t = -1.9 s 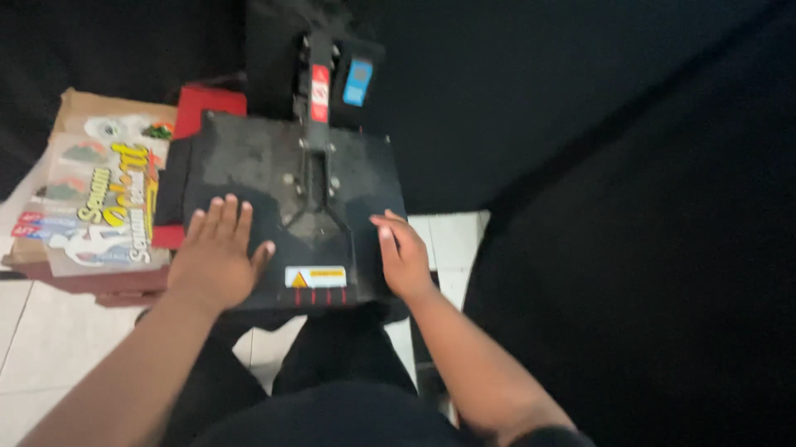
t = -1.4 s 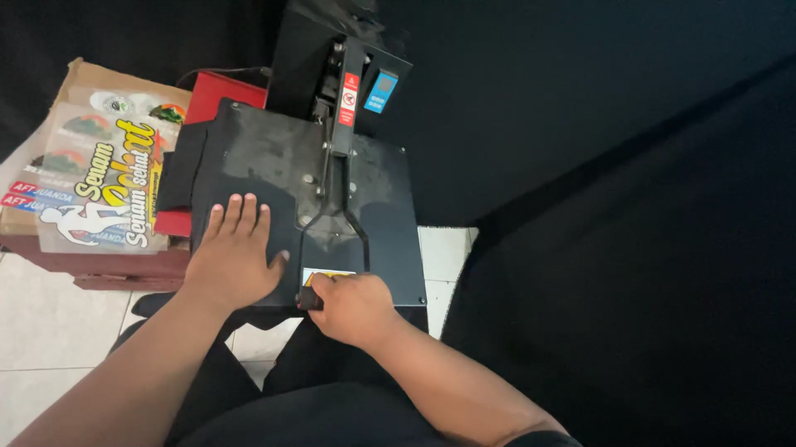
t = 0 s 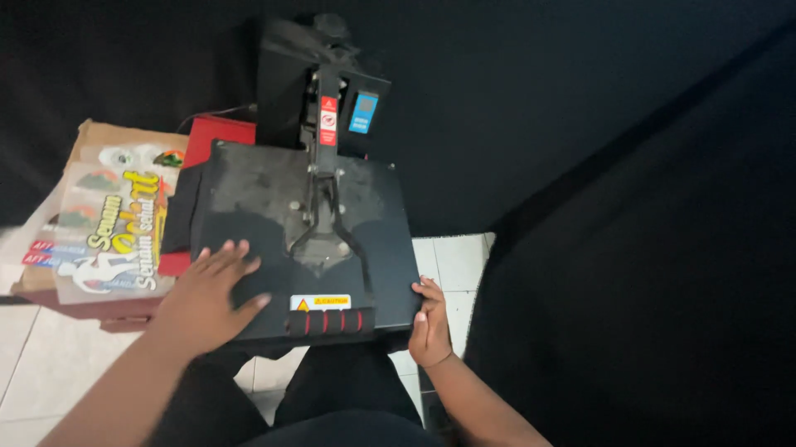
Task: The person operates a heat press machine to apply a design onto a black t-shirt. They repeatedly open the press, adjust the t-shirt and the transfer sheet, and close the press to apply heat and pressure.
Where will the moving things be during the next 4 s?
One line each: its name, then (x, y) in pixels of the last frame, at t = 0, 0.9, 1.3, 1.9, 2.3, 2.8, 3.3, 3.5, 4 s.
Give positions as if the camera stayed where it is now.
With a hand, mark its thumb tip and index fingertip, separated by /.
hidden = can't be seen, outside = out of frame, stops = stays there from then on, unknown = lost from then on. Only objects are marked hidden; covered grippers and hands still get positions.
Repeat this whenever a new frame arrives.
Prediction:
black heat press lid with handle: (306, 236) (316, 233) (348, 142) (325, 124) (326, 157) stops
left hand: (264, 299)/(256, 264) (186, 311)/(205, 299) (200, 152)/(223, 151) (222, 205)/(201, 181) (263, 320)/(259, 290) (265, 313)/(259, 283) (266, 315)/(261, 286) (267, 314)/(264, 284) (273, 312)/(267, 284)
right hand: (423, 312)/(416, 311) (451, 300)/(434, 288) (477, 185)/(453, 184) (469, 194)/(460, 183) (360, 287)/(359, 268) (360, 285)/(359, 264) (355, 234)/(366, 223) (346, 230)/(357, 219) (298, 225)/(308, 223)

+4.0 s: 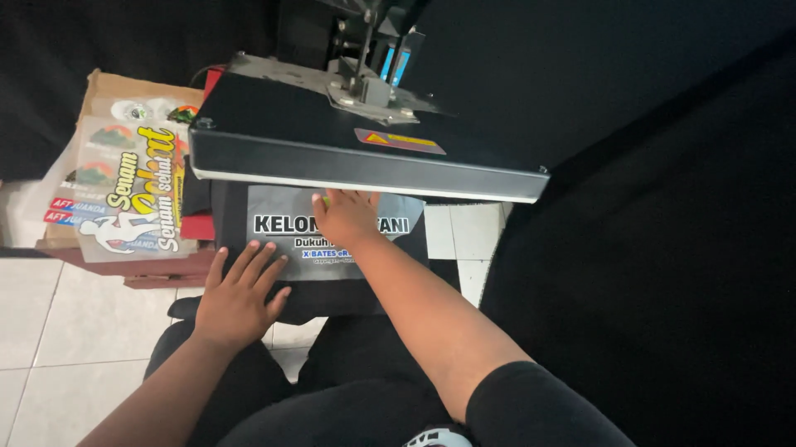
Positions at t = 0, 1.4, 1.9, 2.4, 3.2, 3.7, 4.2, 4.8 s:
left hand: (291, 289)/(285, 259) (283, 292)/(277, 259) (280, 291)/(271, 257) (281, 291)/(272, 256) stops
right hand: (317, 197)/(327, 193) (378, 246)/(383, 219) (377, 248)/(383, 221) (380, 246)/(398, 221) (382, 246)/(399, 222) (383, 244)/(400, 220) (364, 233)/(371, 201) (337, 211)/(348, 183)

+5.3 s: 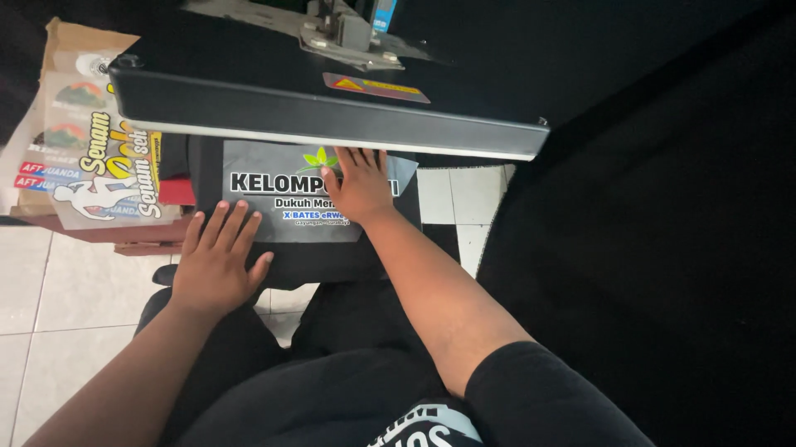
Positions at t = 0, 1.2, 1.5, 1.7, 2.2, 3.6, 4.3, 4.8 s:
left hand: (272, 253)/(257, 215) (273, 253)/(258, 214) (270, 251)/(256, 213) (270, 251)/(255, 213) (269, 251)/(251, 213) (250, 261)/(231, 219) (157, 231)/(155, 241) (162, 30)/(110, 93)
right hand: (323, 172)/(334, 139) (370, 187)/(376, 164) (371, 204)/(379, 179) (370, 203)/(378, 179) (370, 202)/(380, 177) (384, 225)/(393, 196) (456, 223)/(460, 208) (525, 101)/(522, 128)

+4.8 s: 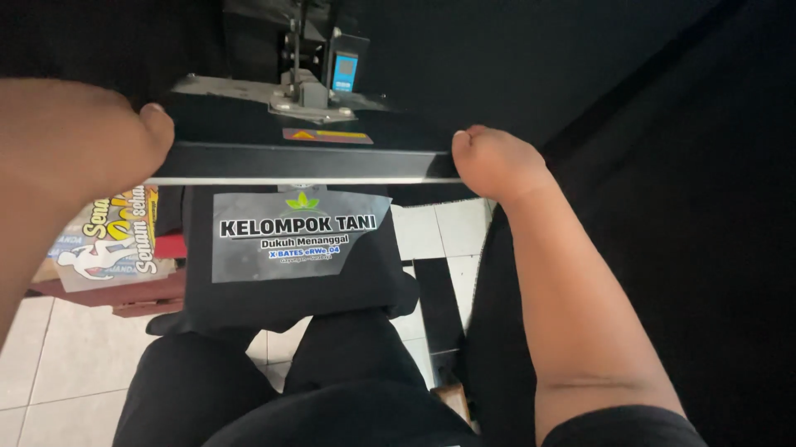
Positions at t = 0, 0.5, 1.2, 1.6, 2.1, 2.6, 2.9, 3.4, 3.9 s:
black heat press lid with handle: (296, 122) (289, 182) (292, 204) stops
left hand: (150, 106)/(106, 160) (178, 225)/(121, 245) (192, 277)/(173, 297) (234, 257)/(210, 218) (269, 232)/(238, 200) (272, 238)/(240, 191) (275, 240)/(251, 202) (270, 236)/(235, 185) (274, 239)/(249, 202)
right hand: (467, 135)/(471, 158) (422, 220)/(440, 231) (401, 268)/(419, 263) (367, 251)/(379, 218) (346, 233)/(356, 198) (345, 237)/(362, 192) (340, 236)/(349, 201) (347, 233)/(367, 187) (345, 233)/(351, 199)

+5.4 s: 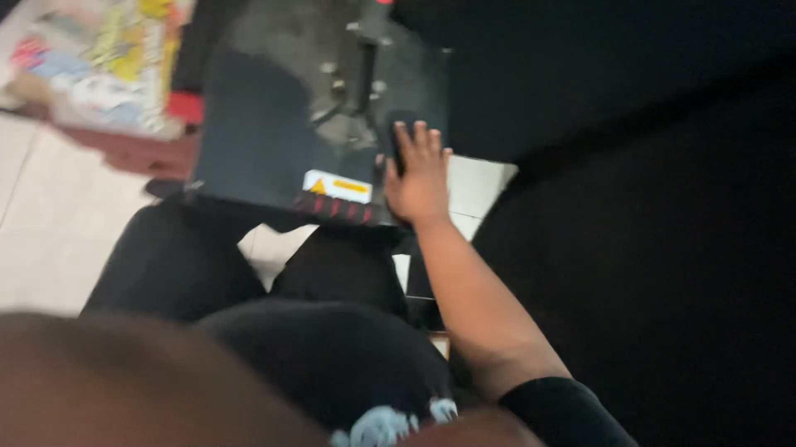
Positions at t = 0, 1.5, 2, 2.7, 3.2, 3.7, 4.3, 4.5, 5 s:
right hand: (388, 165)/(398, 129) (387, 162)/(398, 129) (387, 160)/(410, 114) (385, 169)/(398, 135) (383, 166)/(393, 127) (388, 154)/(417, 129) (386, 156)/(394, 122) (393, 158)/(414, 130) (363, 215)/(364, 166)

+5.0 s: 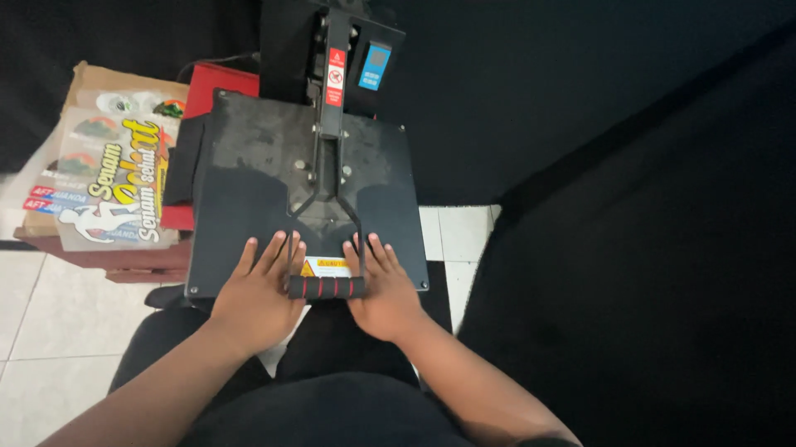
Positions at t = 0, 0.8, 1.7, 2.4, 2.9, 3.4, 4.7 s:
black heat press lid with handle: (311, 192) (313, 201) (317, 191) (311, 193) (310, 199) (315, 198) (339, 155)
left hand: (304, 295)/(299, 247) (274, 249)/(250, 207) (272, 252)/(261, 213) (268, 264)/(259, 224) (266, 265)/(254, 225) (256, 262)/(249, 234) (175, 160)/(208, 155)
right hand: (353, 289)/(347, 245) (380, 271)/(383, 241) (334, 299)/(338, 277) (329, 290)/(343, 285) (342, 303)/(341, 270) (429, 281)/(423, 284) (491, 196)/(463, 182)

